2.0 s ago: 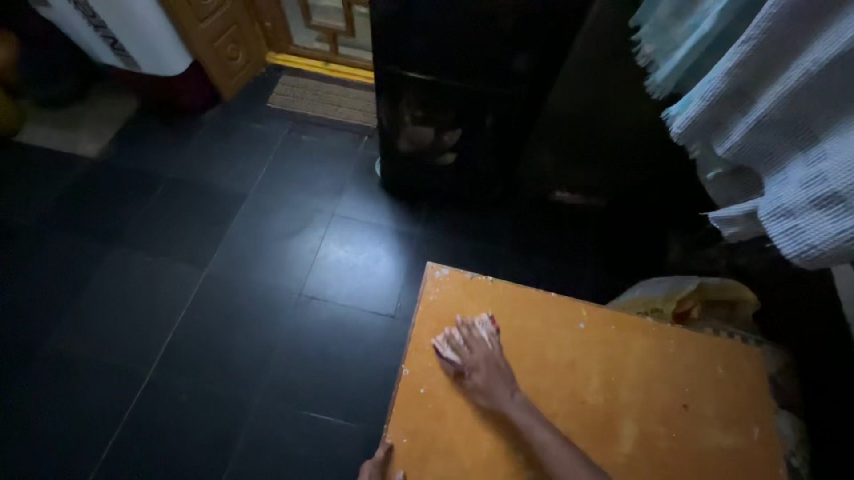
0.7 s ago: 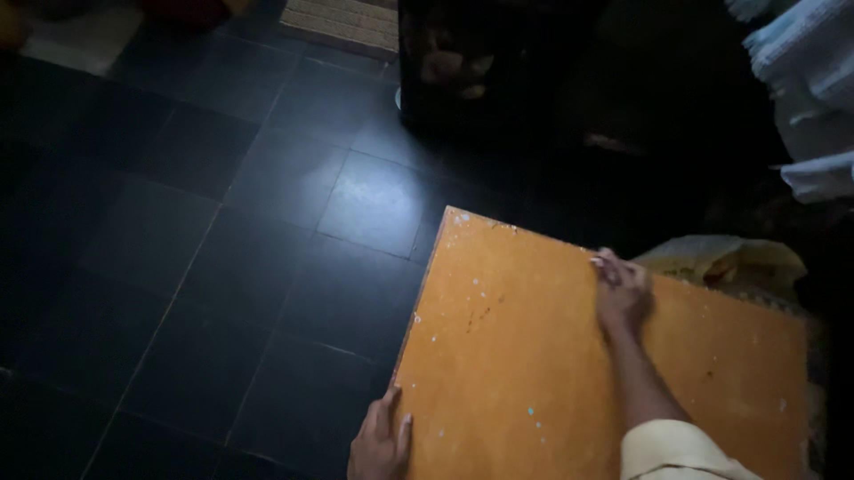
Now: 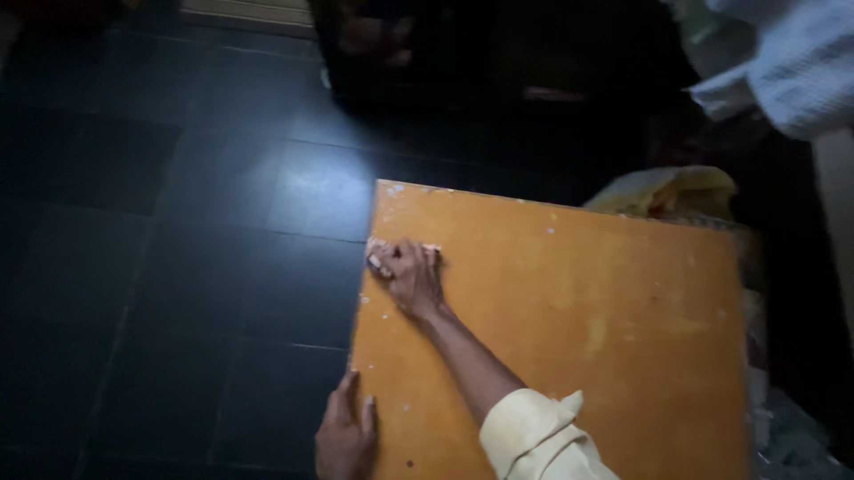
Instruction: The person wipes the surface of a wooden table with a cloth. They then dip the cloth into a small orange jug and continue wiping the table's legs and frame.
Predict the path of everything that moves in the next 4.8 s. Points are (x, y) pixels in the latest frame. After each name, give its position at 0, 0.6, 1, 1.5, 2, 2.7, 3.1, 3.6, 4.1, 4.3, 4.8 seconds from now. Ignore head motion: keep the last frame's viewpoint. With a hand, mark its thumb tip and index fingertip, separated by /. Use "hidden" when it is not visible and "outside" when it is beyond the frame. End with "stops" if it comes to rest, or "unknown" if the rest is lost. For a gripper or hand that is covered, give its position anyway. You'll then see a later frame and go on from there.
small pink patterned cloth: (398, 257) (593, 288) (444, 270) (497, 298) (567, 327) (436, 356) (572, 356) (394, 353) (581, 355) (504, 354) (393, 403)
left hand: (368, 399)/(350, 369) (371, 399)/(354, 370) (370, 396)/(353, 361) (371, 397)/(353, 361) (369, 396)/(351, 359) (367, 401)/(352, 362) (367, 402)/(350, 363) (366, 393)/(347, 355) (367, 395)/(347, 356) (366, 397)/(345, 364) (351, 378)/(353, 378)
right hand: (381, 265)/(381, 257) (583, 290)/(592, 276) (423, 264)/(431, 262) (476, 300)/(479, 299) (556, 327)/(566, 321) (411, 357)/(418, 345) (559, 355)/(568, 364) (383, 360)/(383, 341) (572, 355)/(586, 343) (491, 347)/(500, 350) (369, 416)/(369, 387)

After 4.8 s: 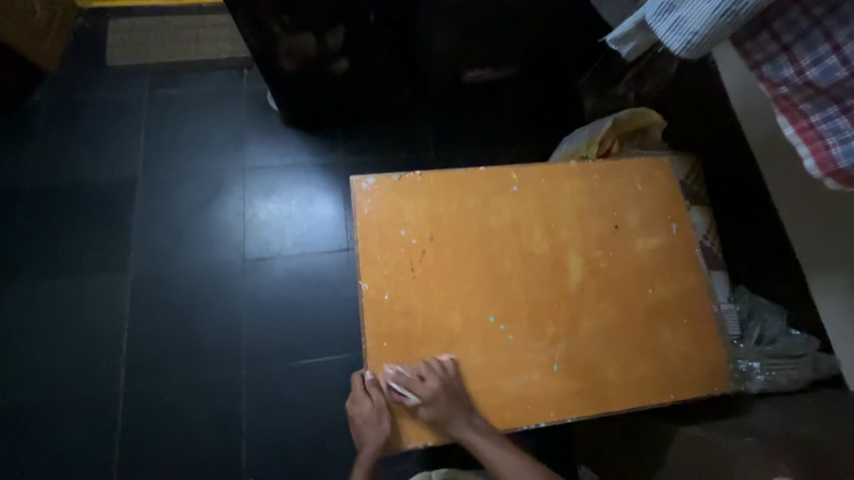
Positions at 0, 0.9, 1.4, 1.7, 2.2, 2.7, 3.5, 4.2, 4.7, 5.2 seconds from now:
small pink patterned cloth: (414, 381) (423, 346) (406, 351) (410, 367) (457, 354) (419, 375) (387, 319) (497, 429) (523, 376) (489, 421)
left hand: (369, 373)/(371, 373) (365, 373)/(368, 372) (367, 379)/(369, 376) (365, 376)/(368, 372) (374, 397)/(374, 396) (376, 409)/(375, 409) (376, 433)/(376, 424) (370, 425)/(369, 413) (370, 418)/(395, 445) (375, 422)/(381, 427)
right hand: (394, 399)/(388, 372) (405, 357)/(403, 338) (393, 365)/(383, 340) (411, 386)/(388, 357) (465, 366)/(454, 344) (433, 435)/(416, 407) (367, 342)/(358, 311) (486, 451)/(468, 433) (555, 378)/(533, 355) (483, 439)/(465, 419)

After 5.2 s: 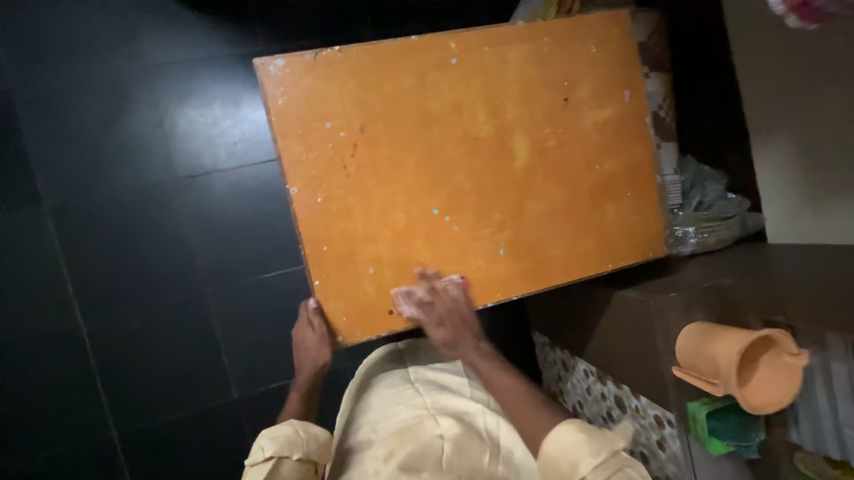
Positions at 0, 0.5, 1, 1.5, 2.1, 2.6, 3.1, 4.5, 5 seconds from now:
small pink patterned cloth: (426, 296) (520, 262) (465, 196) (440, 51) (581, 35) (427, 95) (591, 66) (595, 106) (469, 135)
left hand: (313, 303)/(322, 308) (361, 261)/(350, 226) (417, 167)/(403, 136) (423, 168)/(409, 135) (418, 160)/(403, 126) (420, 160)/(406, 126) stops
right hand: (420, 312)/(402, 295) (499, 271)/(507, 244) (445, 206)/(441, 174) (424, 57)/(415, 21) (558, 25)/outside (416, 104)/(409, 67) (569, 67)/(587, 36) (574, 112)/(602, 90) (454, 156)/(459, 119)

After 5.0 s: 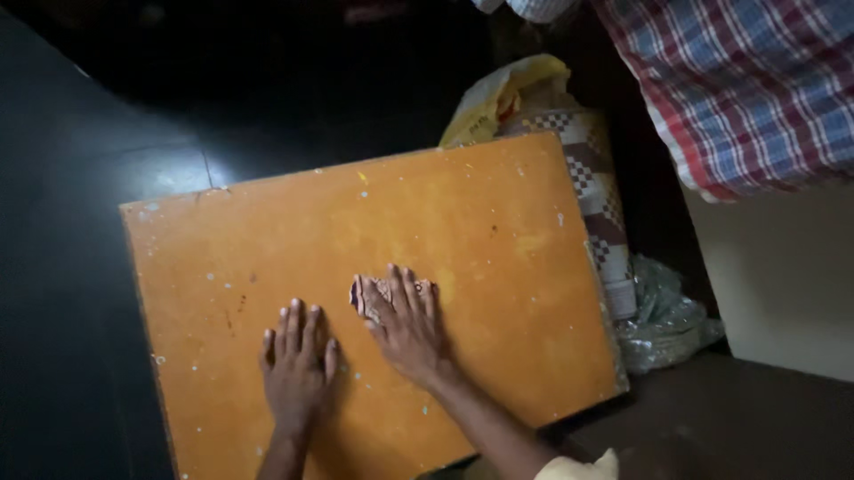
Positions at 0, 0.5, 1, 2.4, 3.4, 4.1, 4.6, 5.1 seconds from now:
small pink patterned cloth: (388, 295) (553, 248) (460, 295) (498, 351) (469, 360) (438, 290) (389, 174) (466, 133)
orange wooden table: (371, 304) (371, 304) (371, 304) (362, 311) (337, 308) stops
left hand: (332, 343)/(312, 307) (333, 340)/(313, 304) (325, 337)/(305, 303) (178, 389)/(177, 389) (333, 380)/(308, 350) (362, 295)/(335, 267) stops
right hand: (372, 324)/(372, 281) (534, 258)/(550, 223) (434, 313)/(459, 280) (500, 365)/(545, 386) (488, 409)/(506, 379) (418, 311)/(403, 288) (377, 179)/(368, 173) (445, 118)/(454, 90)

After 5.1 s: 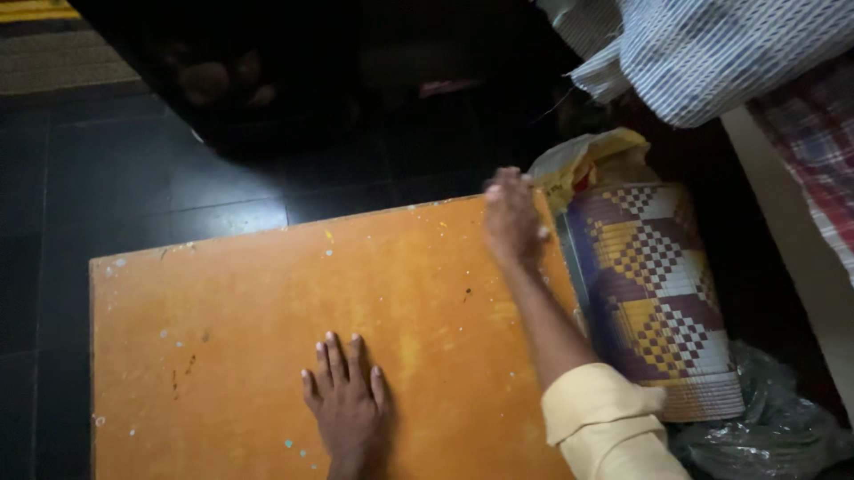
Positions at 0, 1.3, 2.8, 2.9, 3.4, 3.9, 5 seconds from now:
small pink patterned cloth: (514, 209) (558, 384) (474, 215) (475, 239) (468, 384) (472, 201) outside
left hand: (374, 369)/(351, 335) (375, 366)/(351, 332) (386, 371)/(362, 339) (386, 373)/(361, 340) (387, 372)/(363, 339) (390, 373)/(367, 339) (379, 396)/(356, 363)
right hand: (489, 195)/(502, 168) (535, 383)/(540, 346) (444, 221)/(450, 187) (441, 248)/(445, 211) (433, 400)/(423, 359) (445, 219)/(444, 186) outside/(547, 467)

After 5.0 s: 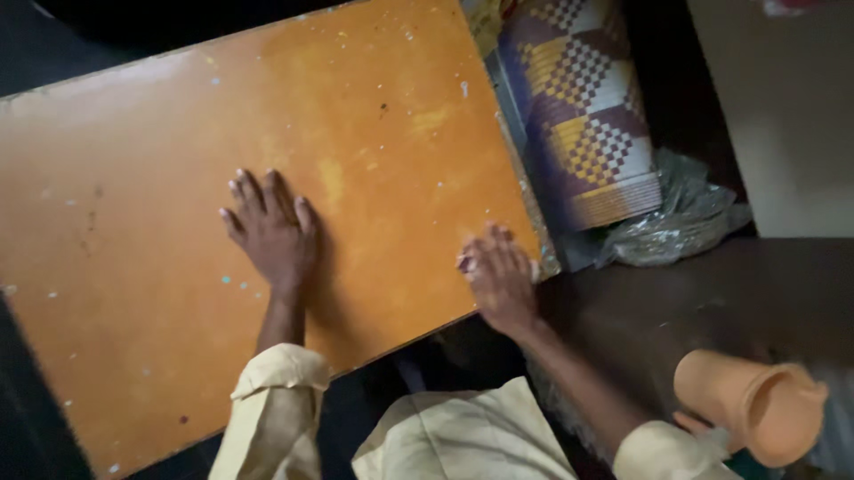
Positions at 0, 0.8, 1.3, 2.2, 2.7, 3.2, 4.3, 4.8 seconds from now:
small pink patterned cloth: (495, 263) (375, 248) (291, 29) (330, 54) (368, 135) (427, 231) (475, 262) (420, 79)
left hand: (301, 203)/(270, 174) (310, 241)/(297, 206) (310, 242)/(299, 206) (315, 251)/(302, 214) (314, 243)/(300, 207) (329, 232)/(311, 209) (346, 231)/(332, 206) (377, 212)/(363, 178)
right hand: (469, 274)/(471, 240) (352, 263)/(339, 232) (260, 44)/(249, 1) (311, 66)/(300, 43) (353, 158)/(342, 129) (399, 222)/(407, 225) (445, 254)/(456, 257) (389, 68)/(400, 74)

